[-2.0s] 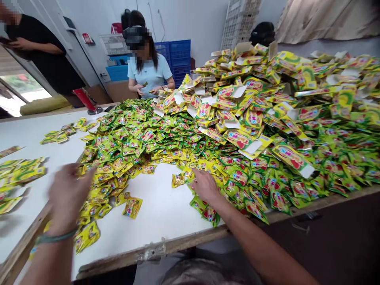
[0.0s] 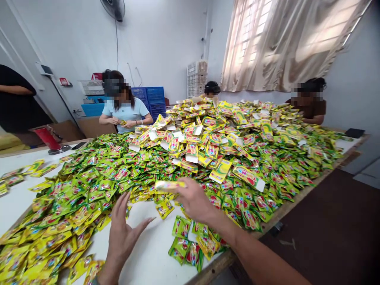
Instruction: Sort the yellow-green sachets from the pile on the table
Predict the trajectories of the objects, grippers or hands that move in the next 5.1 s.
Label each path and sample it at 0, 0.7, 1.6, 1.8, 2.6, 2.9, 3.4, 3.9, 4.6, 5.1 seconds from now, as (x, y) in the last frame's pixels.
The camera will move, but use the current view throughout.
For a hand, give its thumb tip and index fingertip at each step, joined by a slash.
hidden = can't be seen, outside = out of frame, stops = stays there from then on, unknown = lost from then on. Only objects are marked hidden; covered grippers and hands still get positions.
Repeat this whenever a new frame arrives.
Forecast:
yellow-green carton: (170, 186) (143, 219) (144, 226) (143, 226) outside stops
yellow sachet: (164, 209) (161, 210) (150, 212) hidden hidden hidden hidden hidden hidden hidden
green sachet: (161, 200) (157, 203) (151, 205) hidden hidden hidden hidden hidden hidden hidden
yellow sachet: hidden hidden hidden hidden hidden (152, 191) (145, 198) (143, 217) (136, 214) (146, 214)
green sachet: hidden hidden hidden hidden hidden hidden (160, 194) (149, 212) (145, 206) (152, 210)
left hand: (149, 217)/(135, 196) (144, 217)/(146, 218) (151, 219)/(151, 210) (150, 221)/(150, 213) (56, 230)/(52, 226) (154, 193)/(152, 195) (153, 197)/(145, 192) (146, 216)/(142, 212) (146, 210)/(143, 215) (152, 213)/(151, 212)
right hand: (177, 198)/(173, 195) (157, 198)/(161, 200) (151, 205)/(152, 205) (151, 210)/(147, 206) (170, 181)/(166, 178) (170, 186)/(165, 180) (161, 191)/(158, 188) (149, 205)/(148, 206) (153, 198)/(155, 203) (155, 200)/(155, 201)

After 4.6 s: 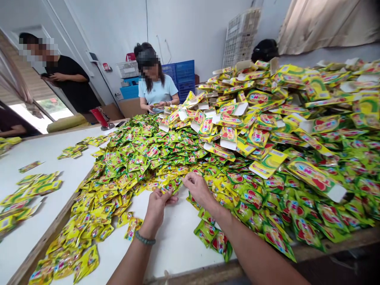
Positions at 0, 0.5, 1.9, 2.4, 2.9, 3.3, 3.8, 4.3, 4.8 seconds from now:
yellow-green carton: hidden hidden (182, 172) (164, 186) (175, 194) (178, 200) (174, 199) (172, 199) (168, 201)
yellow-green carton: hidden hidden (187, 175) (183, 190) hidden hidden hidden hidden hidden
yellow sachet: (166, 189) (175, 191) hidden hidden hidden hidden hidden hidden hidden
green sachet: (175, 184) (181, 189) hidden (185, 173) (186, 188) (185, 188) hidden hidden hidden
left hand: (175, 189)/(172, 191) (181, 192)/(180, 191) (170, 179)/(162, 176) (163, 184)/(160, 180) (172, 193)/(169, 185) (177, 200)/(176, 191) (174, 197)/(174, 188) stops
right hand: (182, 179)/(184, 184) (184, 180)/(184, 182) (198, 167)/(197, 168) (188, 171)/(188, 171) (185, 180)/(184, 181) (184, 177)/(184, 178) (178, 183)/(176, 180) (179, 187)/(180, 174) (176, 192)/(173, 181)

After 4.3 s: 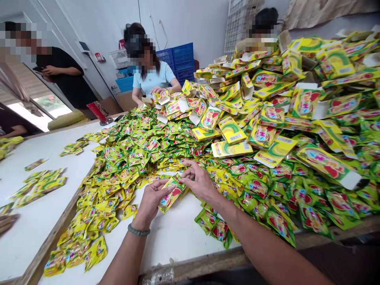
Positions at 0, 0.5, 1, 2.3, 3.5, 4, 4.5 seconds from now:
yellow-green carton: (170, 195) (166, 198) outside stops
yellow-green carton: hidden hidden (177, 188) (178, 219) (180, 220) (172, 187) (176, 184)
yellow sachet: hidden hidden (138, 221) (138, 216) (180, 176) (185, 175) (187, 173)
green sachet: hidden hidden hidden (176, 186) (186, 172) (189, 170) (191, 169)
left hand: (174, 188)/(173, 181) (175, 188)/(173, 182) (107, 180)/(100, 176) (145, 216)/(134, 222) (174, 203)/(166, 200) (180, 192)/(164, 185) (181, 194)/(168, 183)
right hand: (181, 179)/(181, 167) (177, 185)/(174, 174) (181, 194)/(173, 180) (177, 183)/(177, 182) (181, 173)/(182, 169) (185, 169)/(187, 166) (186, 169)/(187, 165)

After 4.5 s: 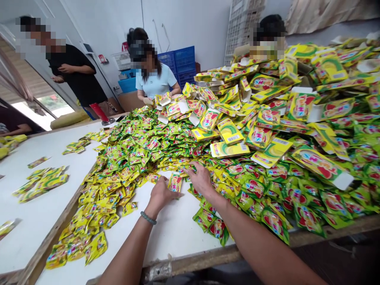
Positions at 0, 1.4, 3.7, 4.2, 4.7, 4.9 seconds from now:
yellow-green carton: (175, 184) (173, 198) hidden hidden hidden hidden
yellow sachet: (186, 172) (181, 184) hidden hidden hidden hidden
green sachet: (190, 169) (185, 178) hidden hidden hidden hidden
yellow sachet: hidden hidden hidden (159, 177) (164, 185) (167, 186)
green sachet: hidden hidden hidden (188, 175) (180, 176) (178, 181)
left hand: (180, 193)/(167, 182) (178, 190)/(179, 185) unknown
right hand: (185, 168)/(187, 165) (181, 181)/(180, 176) (199, 164)/(190, 160) (189, 175)/(188, 173) (181, 175)/(181, 171) (175, 182)/(175, 180)

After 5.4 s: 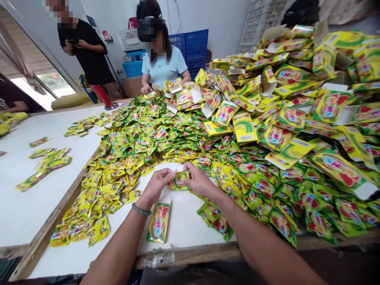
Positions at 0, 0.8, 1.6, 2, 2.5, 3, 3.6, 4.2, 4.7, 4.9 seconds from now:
yellow-green carton: (159, 222) (165, 218) (175, 192) (174, 191) hidden hidden hidden hidden hidden hidden
yellow-green carton: (244, 127) (244, 127) (244, 127) (244, 127) (244, 127) (245, 135) (168, 181) (167, 178) (173, 195) (176, 199)
yellow sachet: (178, 183) (181, 172) (182, 175) hidden hidden hidden hidden hidden hidden hidden
green sachet: (183, 177) (189, 168) (187, 171) hidden hidden hidden hidden hidden hidden hidden
yellow-green sachets: hidden hidden hidden hidden hidden hidden (195, 184) (193, 165) (194, 164) (188, 168)
left hand: (178, 173)/(176, 178) (171, 215)/(157, 209) (181, 184)/(176, 181) (176, 179)/(174, 178) unknown
right hand: (179, 181)/(183, 173) (184, 168)/(186, 166) (180, 175)/(185, 173) (175, 177)/(175, 183) (190, 168)/(190, 155) (236, 147)/(243, 135) (202, 192)/(193, 187) (190, 166)/(190, 159) (190, 165)/(193, 158) (186, 171)/(186, 166)

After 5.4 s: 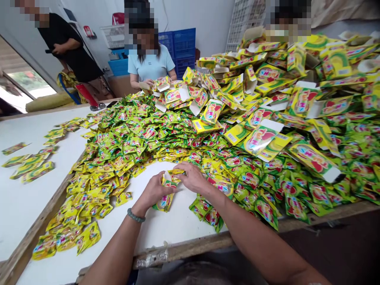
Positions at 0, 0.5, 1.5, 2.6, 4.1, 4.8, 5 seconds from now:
yellow-green carton: (166, 194) (164, 202) (168, 186) hidden hidden hidden hidden
yellow sachet: hidden hidden hidden hidden (172, 179) (174, 170) (175, 166)
green sachet: hidden hidden hidden (189, 168) (182, 177) (184, 164) (185, 164)
left hand: (178, 189)/(172, 181) (180, 192)/(179, 183) (177, 188)/(174, 184) (103, 154)/(102, 153) (173, 168)/(171, 173) (176, 173)/(173, 166) (177, 169)/(173, 165)
right hand: (177, 175)/(172, 172) (174, 184)/(172, 174) (179, 170)/(174, 164) (192, 170)/(193, 163) (178, 173)/(179, 172) (185, 159)/(188, 162) (184, 160)/(187, 164)

